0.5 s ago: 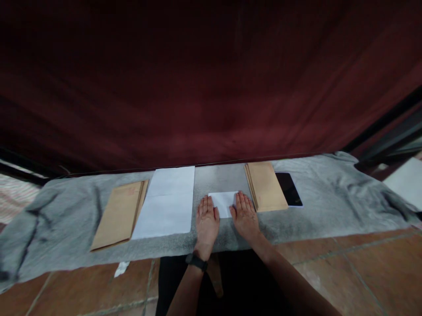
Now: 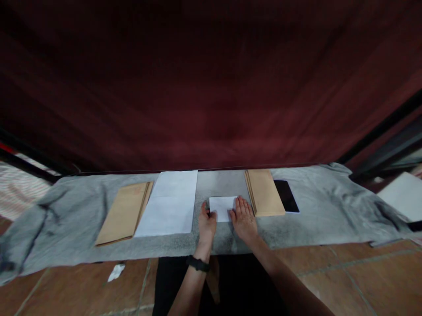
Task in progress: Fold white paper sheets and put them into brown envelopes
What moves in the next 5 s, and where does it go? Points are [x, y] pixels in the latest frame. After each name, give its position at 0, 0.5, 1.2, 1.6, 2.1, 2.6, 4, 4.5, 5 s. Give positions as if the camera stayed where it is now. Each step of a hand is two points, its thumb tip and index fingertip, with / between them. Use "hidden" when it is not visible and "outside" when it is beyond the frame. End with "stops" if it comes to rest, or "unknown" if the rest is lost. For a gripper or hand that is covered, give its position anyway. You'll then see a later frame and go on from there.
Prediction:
folded white paper sheet: [224, 209] [232, 196] [226, 210] stops
left hand: [213, 213]/[208, 202] [216, 207]/[211, 198] [210, 216]/[210, 201] [212, 220]/[212, 209] [230, 234]/[221, 217] [222, 234]/[211, 218] [216, 220]/[212, 205] stops
right hand: [233, 212]/[236, 200] [237, 209]/[229, 200] [233, 227]/[227, 217] [228, 233]/[223, 218] [229, 232]/[225, 216] [236, 232]/[239, 216] [233, 216]/[236, 204] [220, 213]/[218, 204] [229, 213]/[232, 200]

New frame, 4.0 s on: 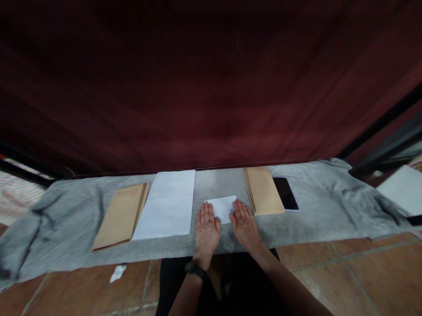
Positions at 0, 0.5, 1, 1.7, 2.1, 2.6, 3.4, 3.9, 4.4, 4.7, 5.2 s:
left hand: [215, 220]/[211, 205] [215, 219]/[212, 205] [215, 220]/[212, 204] [228, 213]/[223, 200] [217, 215]/[211, 202] [215, 217]/[211, 203] [218, 219]/[214, 205] [227, 237]/[224, 220] [222, 239]/[221, 222] [218, 240]/[221, 223] [222, 236]/[218, 220]
right hand: [232, 216]/[235, 203] [218, 213]/[216, 203] [228, 212]/[230, 199] [232, 213]/[231, 200] [230, 212]/[232, 200] [222, 225]/[219, 212] [233, 232]/[234, 215] [235, 231]/[234, 215] [230, 231]/[227, 217] [224, 234]/[221, 219] [234, 232]/[234, 216]

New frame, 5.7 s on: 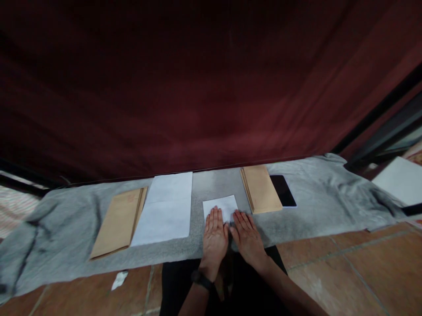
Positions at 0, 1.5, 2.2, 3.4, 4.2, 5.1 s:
folded white paper sheet: [220, 210] [221, 210] [219, 210] [219, 214] [224, 221] [221, 218]
left hand: [223, 225]/[220, 210] [216, 215]/[211, 202] [212, 217]/[207, 204] [207, 220]/[201, 211] [209, 221]/[210, 225] [206, 217]/[205, 209]
right hand: [231, 229]/[231, 215] [227, 214]/[229, 200] [225, 217]/[224, 204] [229, 227]/[233, 211] [237, 205]/[233, 201] [229, 227]/[229, 212]

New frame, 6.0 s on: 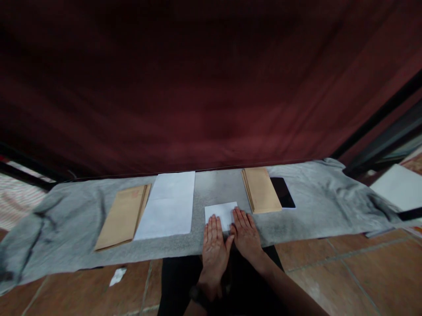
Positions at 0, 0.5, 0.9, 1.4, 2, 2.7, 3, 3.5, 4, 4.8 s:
left hand: [229, 235]/[219, 218] [226, 239]/[223, 221] [225, 242]/[222, 224] [227, 240]/[222, 221] [228, 225]/[225, 211] [217, 222]/[211, 208] [213, 223]/[208, 209] [210, 218]/[197, 204] [212, 230]/[219, 221] [233, 234]/[225, 216]
right hand: [233, 227]/[233, 212] [234, 226]/[234, 212] [221, 227]/[217, 216] [228, 221]/[226, 208] [231, 220]/[228, 207] [228, 220]/[229, 207] [230, 213]/[227, 203] [228, 201]/[224, 202] [238, 223]/[229, 223] [232, 236]/[225, 220]

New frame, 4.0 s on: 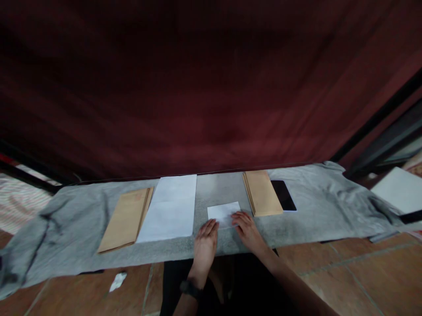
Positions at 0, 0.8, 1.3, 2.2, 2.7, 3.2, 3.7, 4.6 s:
left hand: [213, 233]/[220, 224] [234, 237]/[226, 219] [220, 236]/[213, 220] [219, 225]/[218, 211] [214, 225]/[211, 211] [212, 228]/[206, 216] [211, 225]/[207, 214] [210, 227]/[209, 225]
right hand: [239, 226]/[231, 226] [233, 239]/[226, 223] [239, 239]/[238, 222] [223, 221]/[222, 210] [229, 221]/[234, 207] [230, 223]/[236, 208] [230, 223]/[236, 208] [238, 216]/[236, 212]

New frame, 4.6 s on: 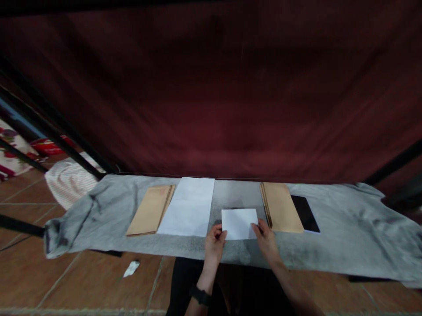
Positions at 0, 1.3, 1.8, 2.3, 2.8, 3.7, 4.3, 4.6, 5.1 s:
brown envelope: [148, 210] hidden [108, 212] [159, 209] [197, 207] [197, 207] [197, 207] [197, 206] [205, 227]
right hand: [255, 225]/[252, 221] [254, 229]/[255, 216] [254, 229]/[254, 215] [254, 229]/[255, 215] [255, 229]/[258, 216] [244, 234]/[241, 221] [244, 233]/[246, 218] [244, 233]/[246, 218] [234, 226]/[234, 217]

